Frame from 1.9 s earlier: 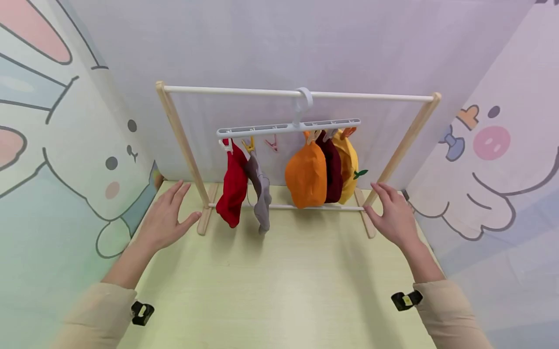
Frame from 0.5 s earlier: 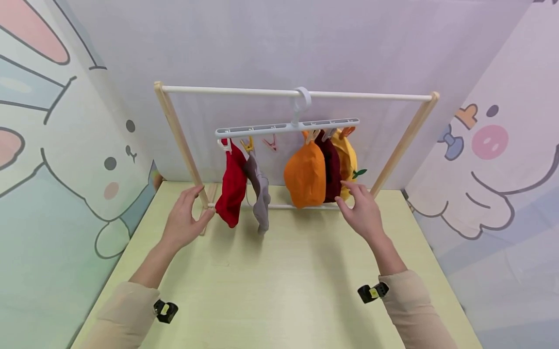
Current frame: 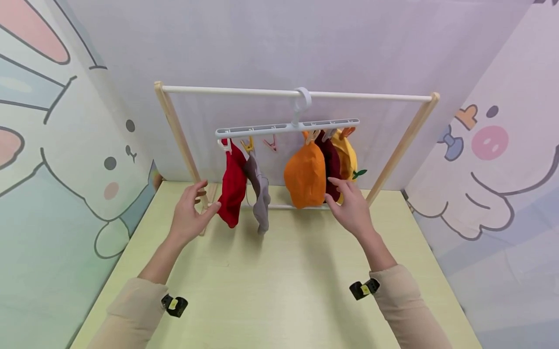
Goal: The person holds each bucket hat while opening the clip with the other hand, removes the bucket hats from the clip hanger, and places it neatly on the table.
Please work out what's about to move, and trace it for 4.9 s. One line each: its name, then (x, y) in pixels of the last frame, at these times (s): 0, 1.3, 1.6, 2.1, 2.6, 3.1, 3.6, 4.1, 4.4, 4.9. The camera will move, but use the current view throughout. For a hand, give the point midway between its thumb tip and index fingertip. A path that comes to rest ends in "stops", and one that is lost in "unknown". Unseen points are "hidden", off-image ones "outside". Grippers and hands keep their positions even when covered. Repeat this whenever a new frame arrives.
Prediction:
red bucket hat: (233, 186) (234, 186) (234, 186) (235, 187) (237, 190) (239, 193) (242, 195) (244, 199) (244, 202) (245, 204)
left hand: (210, 194) (226, 193) (228, 192) (228, 192) (230, 197) (233, 202) (236, 205) (238, 209) stops
right hand: (328, 189) (296, 174) (290, 172) (282, 168) (272, 165) (260, 164) (248, 164) (240, 165) (237, 166) (235, 165)

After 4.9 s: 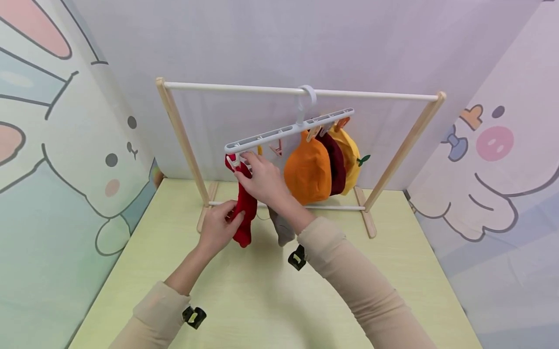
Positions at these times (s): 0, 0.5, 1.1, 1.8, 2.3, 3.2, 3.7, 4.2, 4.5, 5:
red bucket hat: (247, 203) (248, 205) (248, 208) (248, 209) (250, 210) (251, 211) (250, 210) (248, 210) (248, 210) (248, 241)
left hand: (242, 211) (243, 213) (244, 216) (243, 217) (245, 216) (246, 217) (246, 218) (243, 218) (241, 218) (237, 222)

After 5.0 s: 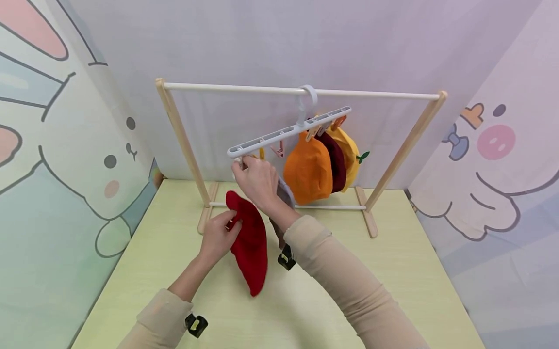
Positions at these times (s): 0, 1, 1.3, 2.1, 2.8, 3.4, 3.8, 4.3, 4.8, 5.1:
red bucket hat: (250, 241) (240, 234) (237, 235) (214, 235) (184, 238) (163, 236) (157, 236) (150, 237) (147, 237) (145, 239)
left hand: (238, 223) (231, 221) (229, 222) (203, 221) (173, 217) (149, 213) (140, 210) (137, 212) (136, 213) (133, 214)

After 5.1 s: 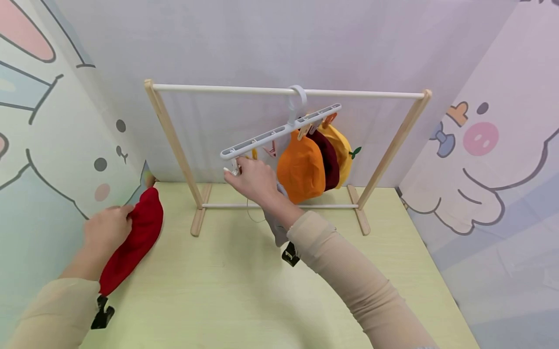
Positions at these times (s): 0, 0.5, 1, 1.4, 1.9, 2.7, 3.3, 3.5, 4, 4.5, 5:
red bucket hat: (137, 240) (151, 239) (162, 235) (158, 227) (133, 252) (140, 254) (140, 253) (139, 253) stops
left hand: (125, 216) (143, 223) (153, 231) (158, 239) (160, 247) (174, 263) (170, 257) stops

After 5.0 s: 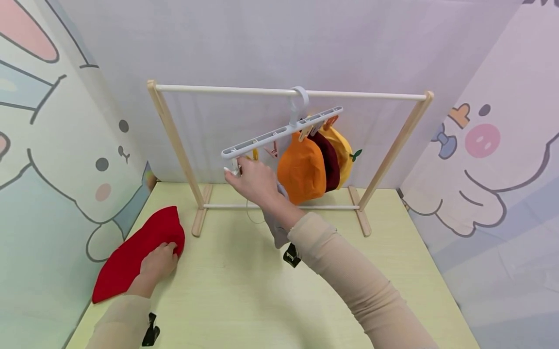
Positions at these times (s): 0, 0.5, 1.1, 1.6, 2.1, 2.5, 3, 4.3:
left hand: (171, 257) (177, 248) (191, 235) (199, 224) (203, 217) (210, 213) (219, 210) (244, 216)
right hand: (231, 173) (229, 170) (227, 167) (224, 164) (225, 164) (225, 164) (226, 157) (246, 150)

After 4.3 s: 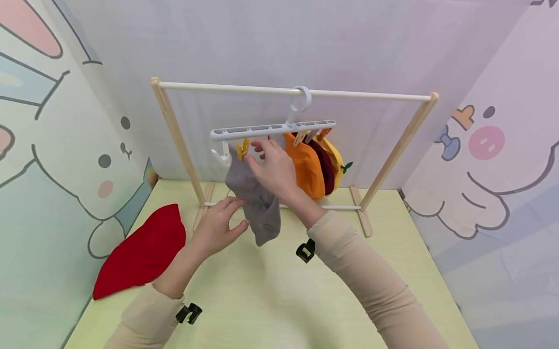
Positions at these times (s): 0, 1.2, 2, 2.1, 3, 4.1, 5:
gray bucket hat: (259, 201) (256, 188) (254, 183) (254, 183) (251, 182) (247, 188) (249, 191)
left hand: (245, 215) (271, 211) (280, 207) (279, 205) (260, 205) (248, 212) (252, 217)
right hand: (247, 150) (259, 151) (262, 155) (262, 155) (258, 151) (244, 147) (243, 147)

